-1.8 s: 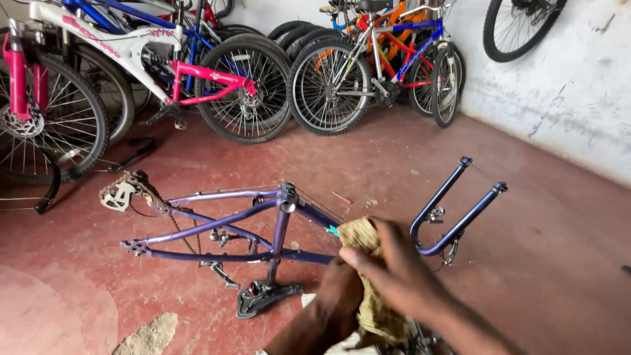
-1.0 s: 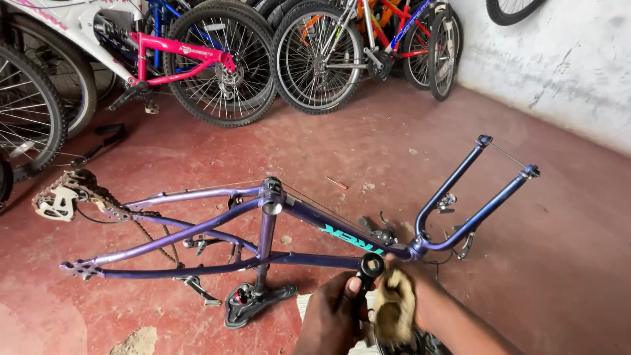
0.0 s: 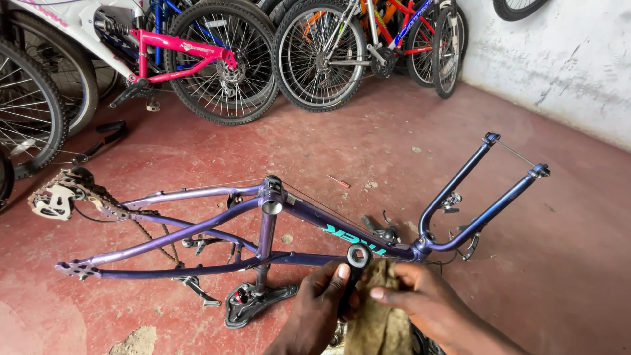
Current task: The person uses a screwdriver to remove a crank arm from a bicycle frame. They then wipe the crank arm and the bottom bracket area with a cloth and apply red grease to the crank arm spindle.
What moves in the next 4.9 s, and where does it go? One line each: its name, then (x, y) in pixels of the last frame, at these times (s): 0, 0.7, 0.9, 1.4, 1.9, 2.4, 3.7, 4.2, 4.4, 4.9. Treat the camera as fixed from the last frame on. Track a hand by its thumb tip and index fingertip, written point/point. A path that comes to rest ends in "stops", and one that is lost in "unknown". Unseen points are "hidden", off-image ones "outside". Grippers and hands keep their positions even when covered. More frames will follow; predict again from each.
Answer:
black crank arm: (350, 284) (358, 278) (358, 266) (337, 279) (336, 281) (348, 284) hidden (383, 287) (365, 296) (386, 289)
dirty tan cloth: (380, 314) (379, 288) (379, 298) (408, 308) (376, 275) (370, 304) (389, 294) (392, 299) (382, 297) (410, 322)
left hand: (344, 265)/(362, 278) (357, 268)/(368, 260) (365, 278)/(364, 259) (340, 258)/(350, 247) (336, 258)/(354, 259) (351, 264)/(365, 262) (393, 283)/(387, 289) (376, 260)/(364, 258) (368, 255)/(368, 276) (384, 273)/(382, 270)
right hand: (381, 293)/(372, 277) (378, 255)/(382, 252) (395, 256)/(383, 259) (383, 248)/(385, 251) (389, 244)/(383, 241) (382, 251)/(381, 247) (387, 218)/(391, 248) (376, 227)/(354, 248) (365, 252)/(357, 242) (386, 234)/(383, 267)

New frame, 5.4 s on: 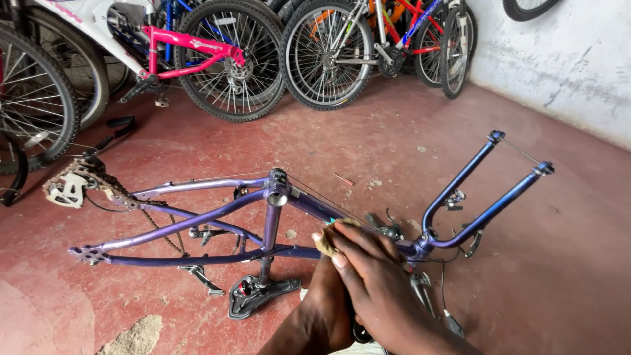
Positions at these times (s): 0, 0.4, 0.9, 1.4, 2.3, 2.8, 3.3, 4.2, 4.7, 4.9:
black crank arm: (355, 318) (368, 290) (349, 281) (336, 269) (349, 266) (359, 246) (346, 245) (351, 244) (337, 252) (335, 253)
dirty tan cloth: (327, 242) (391, 309) (399, 222) (351, 249) (385, 283) (376, 283) (377, 292) (374, 284) (377, 261) (379, 263)
left hand: (322, 228)/(367, 235) (344, 223)/(374, 293) (330, 237)/(371, 264) (334, 236)/(360, 245) (361, 248)/(370, 248) (365, 264)/(382, 254) (351, 235)/(365, 248) (358, 249)/(370, 246) (345, 238)/(357, 232) (342, 236)/(355, 231)
right hand: (339, 257)/(329, 229) (365, 211)/(371, 249) (430, 193)/(414, 188) (352, 264)/(348, 240) (369, 238)/(364, 232) (375, 232)/(380, 231) (377, 230)/(362, 240) (369, 237)/(362, 226) (384, 209)/(370, 215) (378, 220)/(369, 222)

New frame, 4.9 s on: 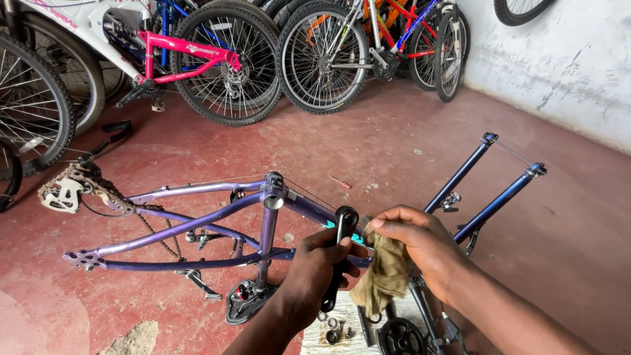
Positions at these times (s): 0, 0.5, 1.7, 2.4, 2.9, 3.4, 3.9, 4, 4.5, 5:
black crank arm: (338, 258) (339, 271) (346, 277) (351, 280) (354, 280) (357, 290) (365, 258) (363, 256) (362, 253) (363, 309)
dirty tan cloth: (383, 268) (381, 260) (385, 277) (379, 287) (388, 287) (398, 278) (375, 306) (366, 306) (372, 289) (390, 310)
left hand: (345, 241)/(358, 236) (345, 240)/(354, 229) (346, 230)/(364, 247) (349, 233)/(368, 246) (358, 234)/(374, 254) (360, 241)/(377, 264) (366, 252)/(382, 248) (364, 254)/(378, 246) (364, 245)/(366, 238) (343, 228)/(354, 236)
right hand: (381, 225)/(372, 227) (392, 217)/(387, 221) (376, 237)/(369, 227) (370, 247)/(366, 232) (387, 243)/(385, 231) (395, 252)/(385, 238) (393, 253)/(386, 254) (393, 253)/(382, 248) (373, 247)/(368, 236) (356, 262)/(371, 253)

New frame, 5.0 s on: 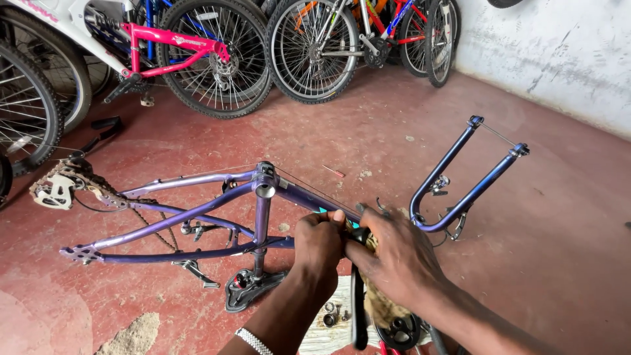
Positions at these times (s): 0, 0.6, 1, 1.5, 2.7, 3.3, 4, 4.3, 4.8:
black crank arm: (357, 291) (371, 249) (369, 265) (370, 236) (381, 194) (351, 278) (363, 261) (342, 252) (324, 239)
dirty tan cloth: (383, 291) (388, 258) (379, 279) (383, 251) (398, 275) (403, 294) (394, 284) (375, 262) (405, 261)
left hand: (336, 213)/(347, 221) (342, 232)/(361, 202) (362, 219)/(366, 219) (358, 233)/(353, 245) (365, 226)/(377, 236) (363, 224)/(359, 237) (360, 214)/(367, 230) (347, 206)/(360, 229) (313, 198)/(341, 219)
right hand: (349, 246)/(364, 237) (371, 235)/(375, 218) (378, 218)/(365, 219) (384, 246)/(362, 220) (391, 227)/(370, 206) (375, 247)/(377, 249) (360, 240)/(372, 225) (363, 227)/(378, 230) (390, 218)/(403, 206)

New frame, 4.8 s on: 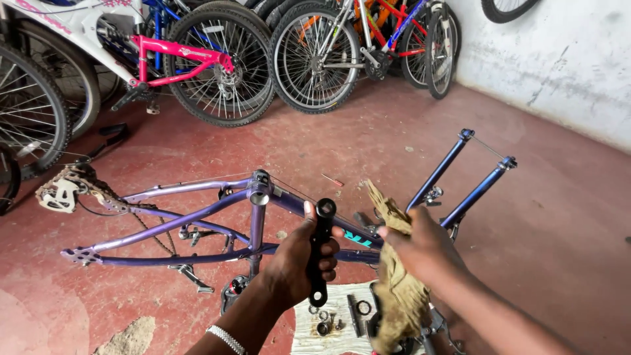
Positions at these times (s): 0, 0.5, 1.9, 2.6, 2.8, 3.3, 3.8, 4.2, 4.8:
black crank arm: (318, 252) (323, 259) (337, 243) (341, 290) (344, 277) (346, 306) (341, 332) (372, 303) (390, 290)
dirty tan cloth: (399, 276) (389, 262) (355, 281) (362, 262) (367, 284) (454, 317) (425, 298) (405, 270) (396, 297)
left hand: (308, 211)/(336, 232) (329, 212)/(352, 240) (352, 255)/(354, 251) (343, 241)/(352, 255) (345, 239)/(357, 234) (348, 279)/(352, 284) (350, 316)/(350, 326) (393, 280)/(394, 291) (413, 269)/(413, 271)
right hand: (385, 232)/(399, 220) (393, 219)/(398, 218) (383, 250)/(362, 224) (386, 244)/(380, 243) (359, 263)/(380, 249) (446, 289)/(443, 288) (454, 294)/(456, 282) (411, 261)/(410, 252) (406, 256)/(402, 259)

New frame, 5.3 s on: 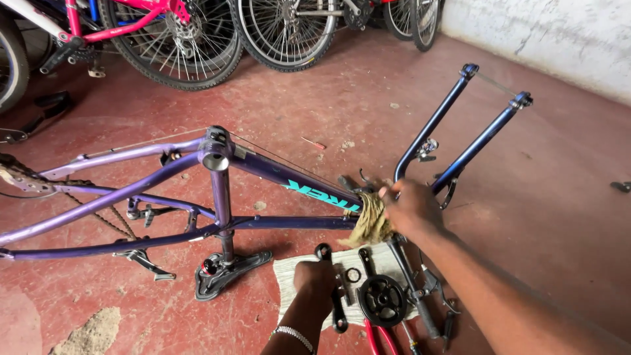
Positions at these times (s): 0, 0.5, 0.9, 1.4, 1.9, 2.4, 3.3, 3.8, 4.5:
black crank arm: (332, 288) (326, 294) (334, 305) (334, 305) (334, 305) (334, 305) (334, 305) (334, 305) hidden
dirty tan cloth: (372, 219) (363, 235) stops
red grease jar: hidden hidden hidden outside outside (361, 275) (138, 330) (155, 314) (165, 263)
left hand: (331, 268)/(336, 272) (318, 281)/(325, 282) (395, 270)/(389, 267) outside outside (328, 208)/(366, 225) (114, 260)/(177, 269) (143, 250)/(190, 263) (133, 221)/(181, 230)
right hand: (385, 199)/(390, 200) (364, 271)/(367, 272) (393, 233)/(393, 224) outside outside (436, 320)/(395, 215) outside/(196, 336) outside/(233, 335) (186, 316)/(175, 274)

